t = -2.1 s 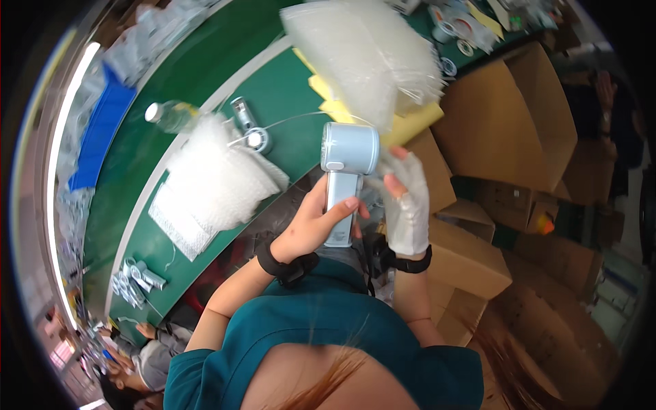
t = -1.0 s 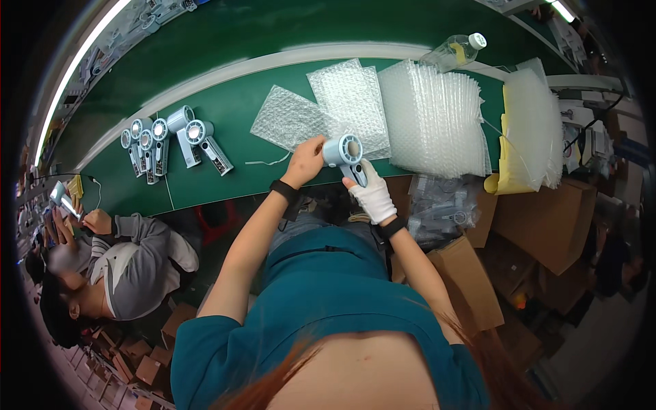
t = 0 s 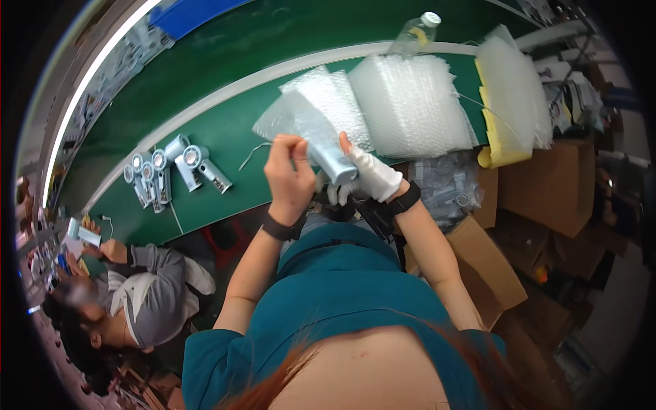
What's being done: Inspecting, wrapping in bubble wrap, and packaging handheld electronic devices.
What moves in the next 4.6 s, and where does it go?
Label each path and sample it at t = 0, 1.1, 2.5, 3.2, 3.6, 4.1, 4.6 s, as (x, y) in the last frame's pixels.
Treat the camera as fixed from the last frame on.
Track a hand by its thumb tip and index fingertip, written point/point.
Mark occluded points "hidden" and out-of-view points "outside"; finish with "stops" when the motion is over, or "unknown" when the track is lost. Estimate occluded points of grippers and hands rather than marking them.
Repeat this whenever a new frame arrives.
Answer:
light blue handheld fan: (441, 89) (441, 89) (441, 89) (512, 136) (536, 147) (492, 139) (407, 128)
left hand: (305, 143)/(303, 146) (473, 185)/(473, 181) (474, 128)/(472, 122) (496, 150)/(502, 132) (511, 108)/(510, 131) (455, 127)/(436, 100) (427, 151)/(367, 93)
right hand: (342, 139)/(324, 164) (507, 213)/(507, 213) (528, 162)/(527, 165) (529, 180)/(529, 181) (543, 164)/(531, 161) (501, 134)/(487, 138) (422, 146)/(388, 158)

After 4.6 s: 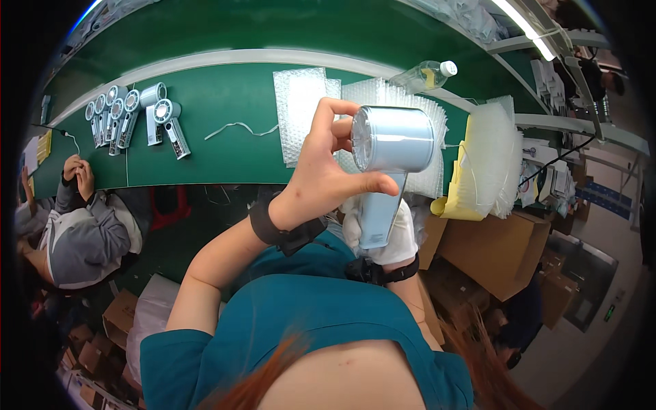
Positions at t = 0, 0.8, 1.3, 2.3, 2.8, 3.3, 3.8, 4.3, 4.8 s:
light blue handheld fan: (387, 166) (319, 143) (308, 149) (301, 172) (277, 169) (234, 150) (217, 131) (216, 125) (214, 119)
small white sticker: hidden hidden (348, 162) (318, 170) (344, 183) (292, 176) (202, 191) (197, 191) (193, 192)
left hand: (397, 194)/(361, 115) (324, 135)/(309, 118) (309, 139)/(296, 128) (305, 169)/(292, 143) (280, 172)/(272, 146) (233, 140)/(228, 135) (189, 126)/(222, 121) (191, 120)/(200, 114) (188, 113)/(228, 112)
right hand: (391, 183)/(353, 183) (335, 176)/(310, 186) (352, 163)/(351, 161) (320, 175)/(327, 174) (349, 182)/(352, 187) (295, 171)/(294, 173) (208, 191)/(212, 179) (288, 127)/(261, 156) (272, 112)/(228, 148)

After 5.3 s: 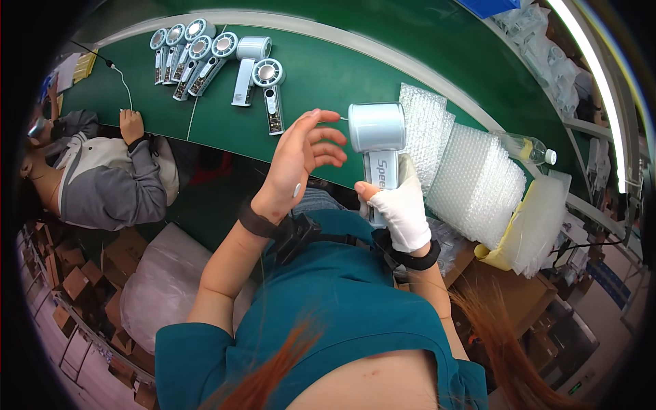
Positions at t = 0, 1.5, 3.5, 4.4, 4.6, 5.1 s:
light blue handheld fan: (379, 156) (448, 203) (460, 49) stops
light blue handheld fan: (271, 92) (271, 92) (293, 94) (457, 193) (435, 186) (384, 167)
bubble wrap pouch: (421, 125) (402, 120) (390, 10) stops
bubble wrap pouch: (445, 135) (445, 135) (445, 135) (392, 123) (384, 123) (365, 111)
left hand: (310, 110)/(336, 119) (391, 179)/(416, 163) (294, 109)/(297, 107) (394, 171)/(392, 166) (383, 155)/(379, 154) (367, 136)/(363, 141)
right hand: (361, 181)/(383, 164) (488, 237)/(458, 219) (333, 75)/(345, 62) (505, 241)/(437, 185) (438, 209)/(420, 189) (387, 180)/(379, 176)

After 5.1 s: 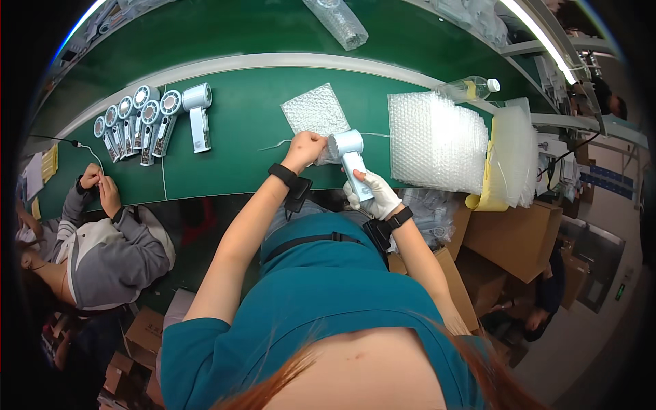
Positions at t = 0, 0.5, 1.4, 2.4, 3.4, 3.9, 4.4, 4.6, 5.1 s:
light blue handheld fan: (352, 162) (350, 158) (312, 109) (327, 13) stops
bubble wrap pouch: (317, 119) (310, 114) (313, 96) (327, 11) stops
small white sticker: hidden hidden hidden (346, 167) (551, 62) hidden hidden hidden hidden
left hand: (326, 140)/(324, 146) (342, 147)/(339, 147) (281, 160)/(288, 161) (353, 121)/(358, 126) (333, 118)/(335, 115) (444, 160)/(446, 130) (451, 167)/(455, 140) (428, 158)/(429, 132) (276, 131)/(248, 116)
right hand: (356, 171)/(349, 171) (351, 184)/(362, 167) (316, 145)/(321, 104) (349, 172)/(357, 167) (539, 65)/(545, 62) (468, 157)/(466, 157) (492, 162)/(503, 156) (498, 171)/(505, 165) (523, 185)/(528, 181)

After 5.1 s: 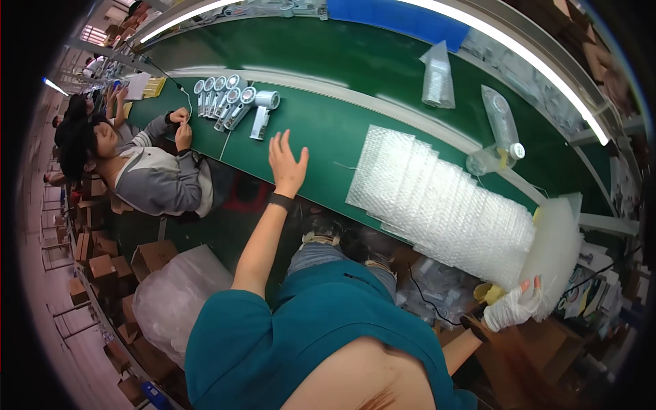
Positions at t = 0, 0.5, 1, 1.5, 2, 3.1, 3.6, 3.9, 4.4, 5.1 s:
light blue handheld fan: (263, 112) (278, 112) (370, 161) (358, 200) (347, 175) (356, 86) (419, 61) stops
light blue handheld fan: (241, 107) (241, 107) (241, 107) (241, 107) (241, 107) (264, 110) (294, 167) (372, 165) (405, 218) (364, 195)
bubble wrap pouch: (377, 169) (377, 169) (376, 148) (354, 151) (349, 132) (358, 81) (421, 59) stops
bubble wrap pouch: hidden hidden hidden (385, 171) (385, 171) (385, 171) (385, 171) (382, 164) (379, 155) (357, 147)
left hand: (308, 149)/(290, 130) (272, 125)/(293, 126) (374, 198)/(380, 192) (354, 182)/(355, 180) (348, 181)/(357, 174) (256, 131)/(248, 115) (283, 164)/(281, 149) (330, 183)/(333, 157) (379, 195)/(378, 187) (350, 171)/(349, 171)
right hand: (530, 280)/(538, 277) (291, 159)/(318, 143) (340, 176)/(376, 170) (347, 219)/(363, 217) (338, 202)/(354, 200) (317, 110)/(331, 96) (287, 117)/(297, 93) (344, 157)/(360, 146) (391, 216)/(398, 212) (354, 206)/(370, 194)

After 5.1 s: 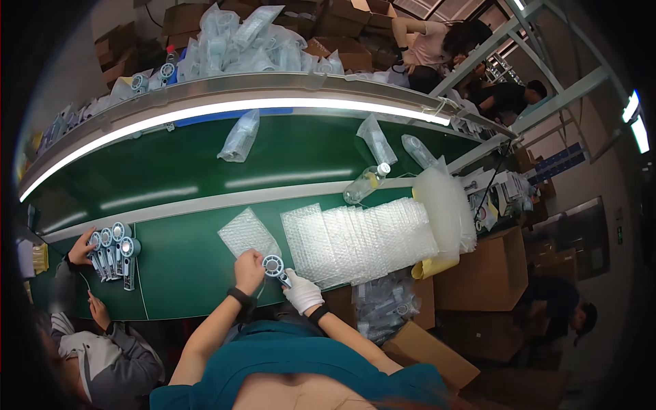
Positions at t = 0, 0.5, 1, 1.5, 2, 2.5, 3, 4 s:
light blue handheld fan: (279, 273) (239, 257) (240, 256) (227, 136) stops
light blue handheld fan: (128, 260) (128, 260) (128, 260) (158, 260) (211, 280) (291, 247) (369, 256) (240, 268)
bubble wrap pouch: (249, 237) (224, 244) (239, 252) (226, 135) stops
bubble wrap pouch: (302, 241) (302, 241) (302, 241) (302, 241) (302, 241) (302, 241) (294, 232) (227, 233)
left hand: (261, 260)/(260, 261) (213, 274)/(212, 274) (188, 286)/(182, 273) (174, 284)/(165, 272) (215, 300)/(210, 277) (280, 279)/(272, 253) (312, 276)/(310, 267) (235, 277)/(233, 274)
right hand: (283, 286)/(288, 269) (234, 251)/(226, 252) (223, 287)/(217, 258) (171, 259)/(164, 230) (207, 236)/(209, 200) (294, 249)/(294, 234) (373, 257)/(347, 248) (249, 260)/(243, 269)

